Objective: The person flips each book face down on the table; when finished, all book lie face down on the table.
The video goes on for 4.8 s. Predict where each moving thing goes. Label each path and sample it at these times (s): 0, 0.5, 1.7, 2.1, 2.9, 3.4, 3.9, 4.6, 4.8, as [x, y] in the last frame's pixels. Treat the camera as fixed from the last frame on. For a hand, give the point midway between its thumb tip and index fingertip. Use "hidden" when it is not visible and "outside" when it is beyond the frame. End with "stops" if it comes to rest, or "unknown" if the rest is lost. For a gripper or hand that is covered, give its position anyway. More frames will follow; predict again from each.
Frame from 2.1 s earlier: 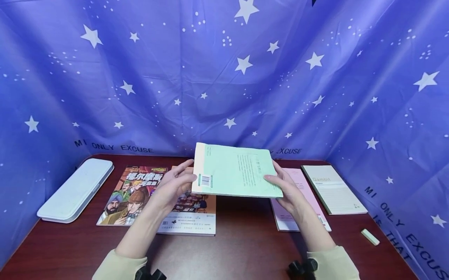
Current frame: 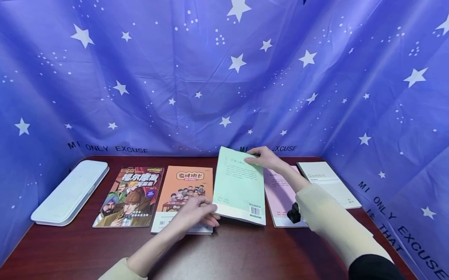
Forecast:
orange illustrated book: [184, 198] [184, 198] [184, 198] [184, 198] [184, 198] [184, 198] [184, 198] [181, 204] [180, 207]
left hand: [220, 209] [220, 202] [220, 211] [216, 213] [196, 212] [168, 215] [151, 220] [148, 226] [148, 229]
right hand: [248, 158] [242, 166] [241, 169] [241, 168] [219, 166] [201, 179] [196, 178] [195, 182] [195, 185]

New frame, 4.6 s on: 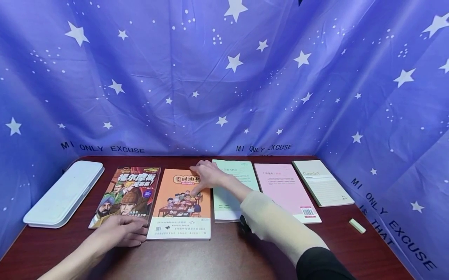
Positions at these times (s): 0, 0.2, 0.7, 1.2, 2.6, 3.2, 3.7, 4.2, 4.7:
orange illustrated book: [182, 201] [181, 204] [180, 205] [181, 206] [186, 190] [206, 179] [220, 177] [221, 178] [222, 174]
left hand: [146, 226] [146, 229] [147, 231] [152, 236] [146, 191] [167, 168] [179, 166] stops
right hand: [192, 182] [192, 184] [194, 189] [194, 189] [217, 163] [243, 164] [258, 166] [261, 165] [262, 164]

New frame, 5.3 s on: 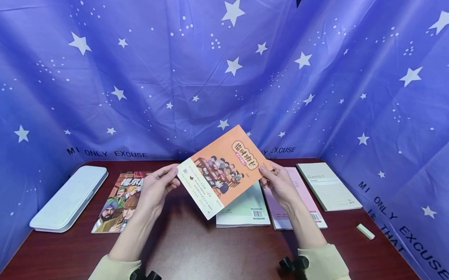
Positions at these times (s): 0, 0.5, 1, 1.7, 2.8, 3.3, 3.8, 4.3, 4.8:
orange illustrated book: [224, 170] [224, 162] [223, 162] [224, 168] [226, 168] [226, 166] [220, 167] [209, 171] [197, 179]
left hand: [181, 167] [180, 164] [181, 163] [181, 165] [183, 165] [183, 164] [180, 168] [174, 169] [161, 173]
right hand: [261, 163] [263, 162] [266, 160] [268, 156] [272, 157] [269, 155] [255, 159] [241, 158] [225, 156]

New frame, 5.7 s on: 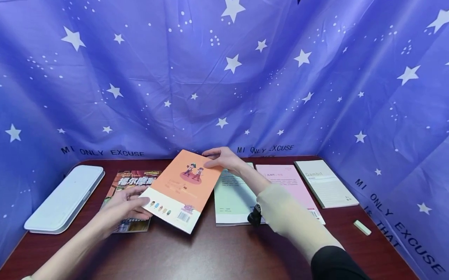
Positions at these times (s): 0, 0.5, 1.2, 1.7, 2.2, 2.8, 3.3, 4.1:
orange illustrated book: [182, 190] [182, 196] [185, 197] stops
left hand: [151, 194] [162, 203] [170, 212] [171, 213] [170, 213] [165, 214] [161, 213] [109, 208]
right hand: [205, 160] [196, 167] [188, 175] [187, 175] [188, 175] [188, 175] [180, 174] [147, 178]

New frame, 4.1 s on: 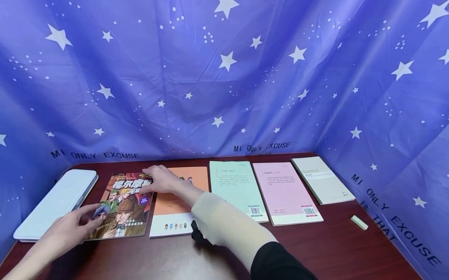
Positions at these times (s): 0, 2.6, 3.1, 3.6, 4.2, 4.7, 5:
Sherlock Holmes cartoon book with green back: [121, 205] [115, 217] [113, 215] [123, 202] [166, 182] [201, 174] [212, 170]
right hand: [141, 180] [138, 197] [142, 187] [161, 174] [205, 166] [238, 161] [249, 158]

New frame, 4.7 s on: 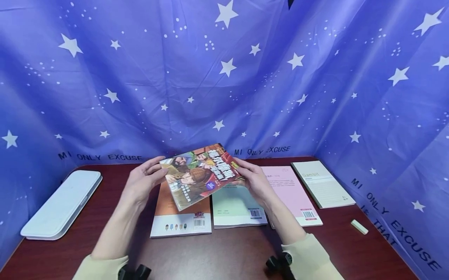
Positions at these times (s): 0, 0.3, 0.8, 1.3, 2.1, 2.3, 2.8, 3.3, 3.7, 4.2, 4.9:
Sherlock Holmes cartoon book with green back: [201, 174] [212, 171] [216, 173] [217, 170] [214, 165] [217, 163] [220, 160] [220, 164] stops
left hand: [167, 163] [179, 162] [184, 165] stops
right hand: [238, 163] [248, 160] [252, 162] [253, 165] [253, 164] [253, 163] [257, 157] [258, 157] [257, 157] [259, 155] [261, 156]

